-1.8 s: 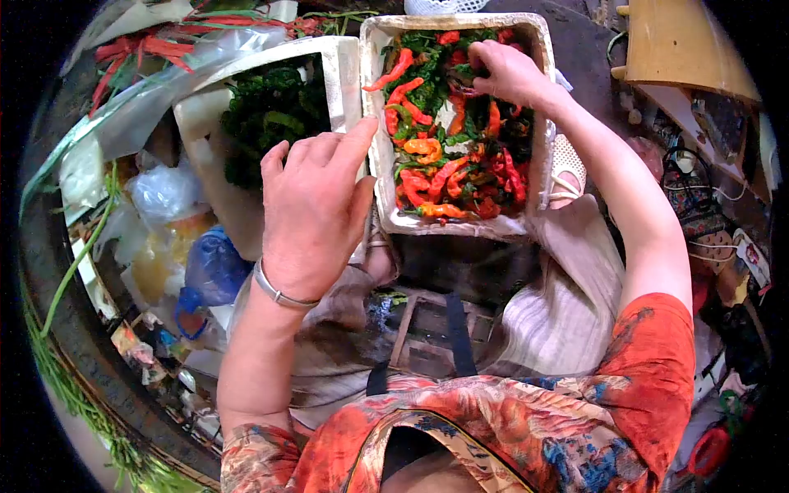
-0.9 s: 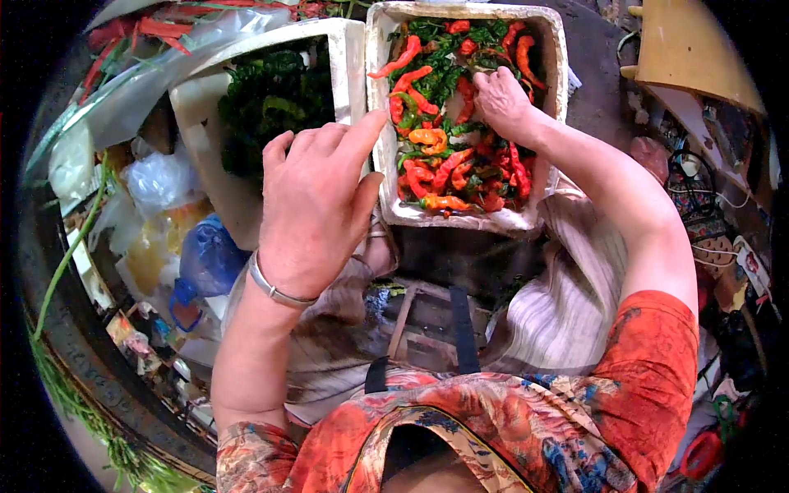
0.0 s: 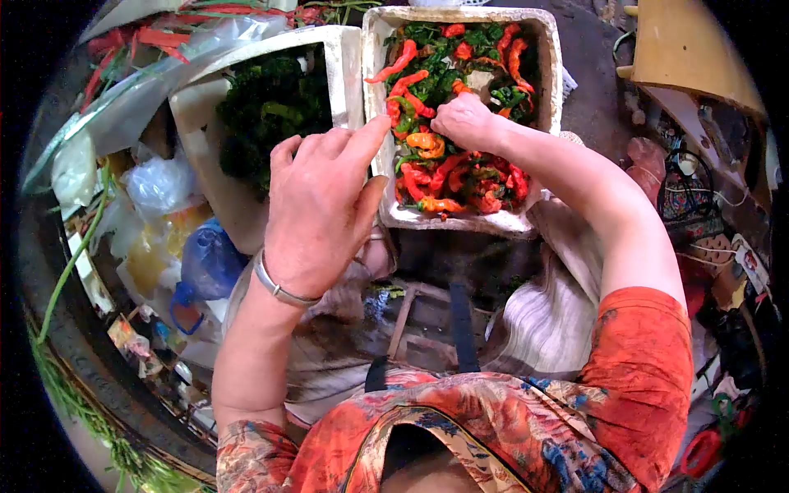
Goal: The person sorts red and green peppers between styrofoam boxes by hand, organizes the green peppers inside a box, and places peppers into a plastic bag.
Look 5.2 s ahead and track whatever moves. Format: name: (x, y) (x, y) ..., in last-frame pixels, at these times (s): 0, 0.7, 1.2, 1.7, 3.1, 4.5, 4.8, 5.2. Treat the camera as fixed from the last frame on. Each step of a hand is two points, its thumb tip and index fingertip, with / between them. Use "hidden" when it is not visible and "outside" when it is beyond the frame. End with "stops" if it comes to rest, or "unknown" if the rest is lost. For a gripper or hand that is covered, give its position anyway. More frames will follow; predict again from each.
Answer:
left hand: (370, 181)/(387, 119) (382, 178)/(393, 146) (349, 183)/(358, 148) (370, 171)/(383, 147) (376, 188)/(388, 157) (441, 272)/(464, 245) stops
right hand: (453, 130)/(449, 127) (417, 129)/(407, 122) (409, 121)/(402, 116) (424, 131)/(424, 134) (442, 110)/(439, 112) (477, 158)/(477, 143) (502, 159)/(497, 147) (430, 124)/(422, 120)

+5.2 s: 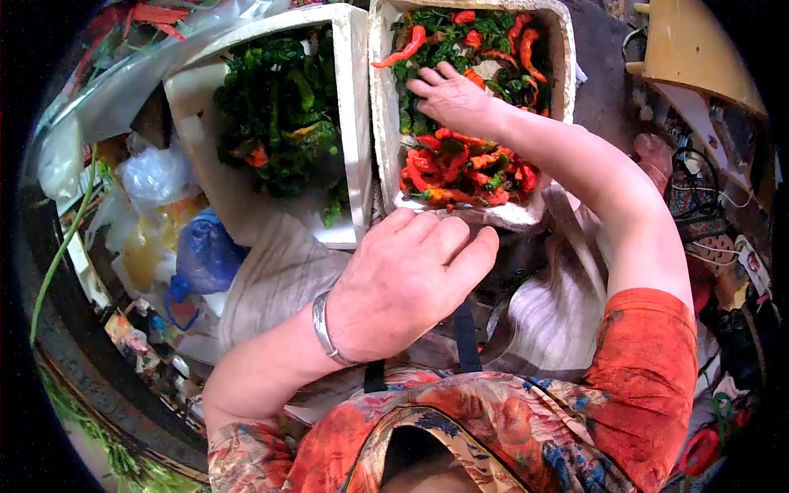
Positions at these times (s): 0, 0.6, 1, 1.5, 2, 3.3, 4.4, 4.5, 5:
long glossy green pepper: hidden hidden hidden (426, 123) (407, 166) (410, 146) (356, 109) (358, 103) hidden
short wrinkled green pepper: hidden hidden hidden (421, 111) (362, 123) (383, 81) hidden hidden hidden
left hand: (463, 270)/(489, 239) (449, 271)/(475, 243) (439, 269)/(463, 237) (389, 176)/(388, 109) (390, 149)/(382, 98) (369, 110)/(378, 56) (339, 93)/(329, 54) (340, 94)/(332, 56) (229, 149)/(243, 108)
right hand: (438, 112)/(430, 107) (423, 124)/(418, 121) (459, 102)/(450, 97) (442, 145)/(425, 123) (435, 129)/(429, 112) (421, 74)/(408, 79) (406, 134)/(392, 133) (412, 127)/(395, 126) (434, 114)/(425, 110)

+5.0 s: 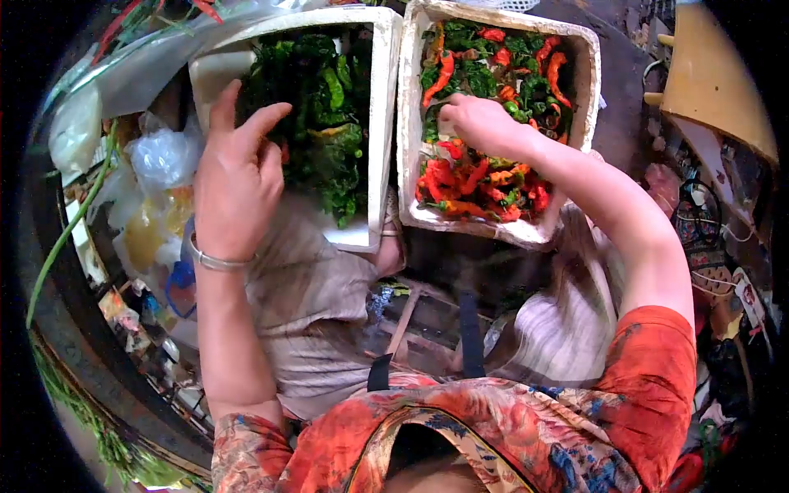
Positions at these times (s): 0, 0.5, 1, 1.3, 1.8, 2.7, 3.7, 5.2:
tapered yellow-orange pepper: (438, 42) (438, 42) (429, 56) (433, 56) stops
large bunch of green peppers: hidden hidden hidden hidden (468, 99) (463, 100) (448, 113) (513, 115)
left hand: (259, 142)/(278, 101) (393, 225)/(420, 175) (413, 232)/(441, 187) (414, 230)/(438, 186) (412, 231)/(435, 188) (413, 232)/(435, 187) (404, 238)/(425, 190) (412, 264)/(432, 214)
right hand: (459, 128)/(450, 122) (451, 126)/(445, 107) (460, 94)/(449, 81) (475, 151)/(463, 128) (504, 79)/(501, 57) (481, 111)/(475, 85) (461, 121)/(439, 92) (495, 86)/(484, 76)

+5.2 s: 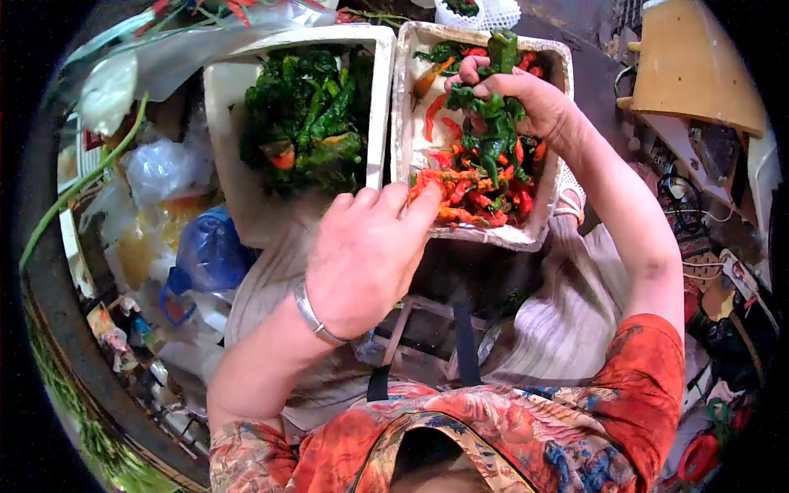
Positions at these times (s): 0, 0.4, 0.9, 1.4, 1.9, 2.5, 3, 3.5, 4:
large bunch of green peppers: (496, 113) (349, 150) (260, 164) (260, 164) hidden hidden hidden hidden hidden
stubby green-orange pepper: hidden hidden (302, 125) (319, 119) hidden hidden hidden hidden hidden
left hand: (414, 240)/(432, 192) (435, 302)/(456, 267) (432, 311)/(447, 278) (438, 309)/(453, 275) (446, 315)/(459, 284) (458, 301)/(477, 270) (464, 287)/(487, 250) (465, 278)/(486, 244) (464, 274)/(487, 239)
right hand: (479, 89)/(470, 82) (316, 144)/(305, 129) (299, 148)/(293, 124) (323, 128)/(315, 119) (344, 58)/(334, 58) (486, 116)/(481, 89) (467, 123)/(463, 105) (520, 85)/(513, 69) (507, 112)/(495, 90)

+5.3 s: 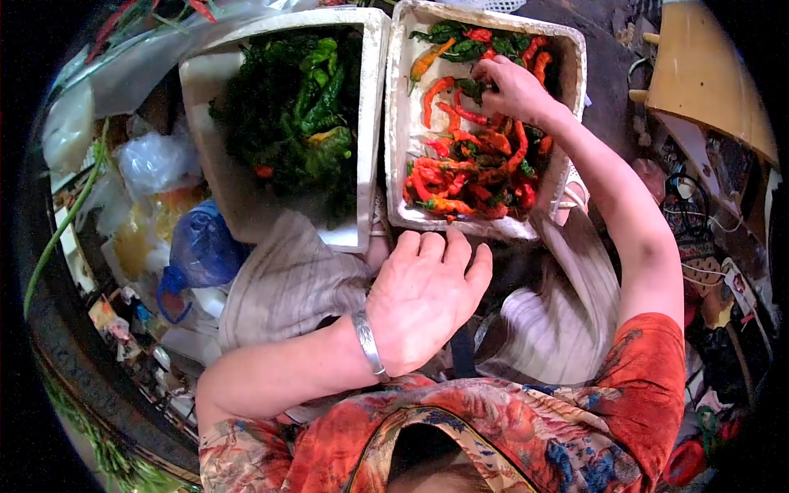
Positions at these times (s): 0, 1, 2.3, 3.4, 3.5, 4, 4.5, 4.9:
small bunch of dark green peppers: (471, 89) hidden hidden outside outside (371, 14) hidden hidden
left hand: (451, 289)/(477, 247) (455, 286)/(482, 248) (452, 286)/(480, 248) (454, 268)/(479, 228) (453, 265)/(479, 225) (459, 270)/(487, 231) (451, 284)/(480, 245) (458, 294)/(485, 256)
right hand: (487, 94)/(480, 72) (472, 143)/(465, 132) (466, 130)/(463, 126) outside outside (369, 50)/(372, 1) (511, 129)/(511, 91) (453, 170)/(435, 142)

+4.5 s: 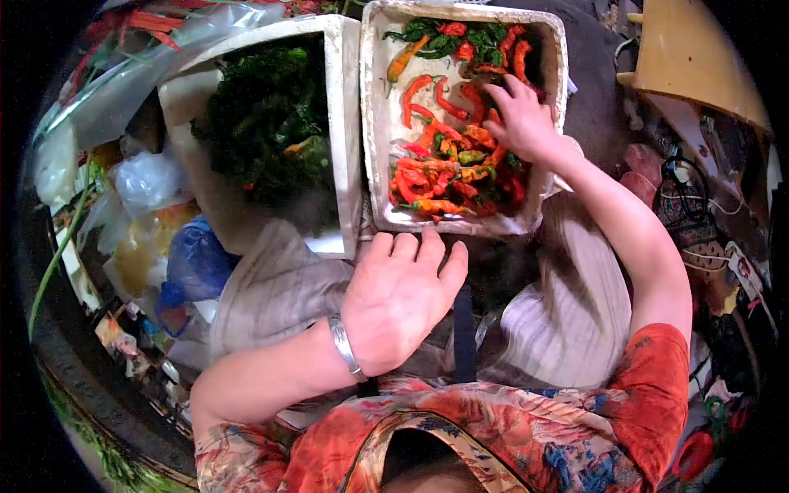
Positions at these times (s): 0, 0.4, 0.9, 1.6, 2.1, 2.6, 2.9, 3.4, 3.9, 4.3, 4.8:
handful of curled green peppers: hidden (508, 121) (508, 121) (482, 102) (459, 92) (499, 90) (485, 97) (477, 98) (489, 97) (263, 108) (278, 119)
left hand: (427, 289)/(456, 247) (436, 299)/(463, 258) (437, 303)/(463, 262) (433, 301)/(459, 262) (430, 303)/(456, 260) (425, 308)/(454, 263) (426, 306)/(454, 263) (426, 307)/(456, 261) (426, 309)/(456, 260) (428, 306)/(455, 264) (428, 302)/(455, 258)
right hand: (491, 123)/(489, 84) (433, 170)/(412, 142) (440, 193)/(426, 149) (499, 121)/(501, 109) (460, 101)/(456, 77) (485, 70)/(480, 66) (490, 109)/(484, 91) (485, 112)/(488, 95) (481, 93)/(471, 77) (245, 116)/(233, 104) (507, 125)/(499, 116)

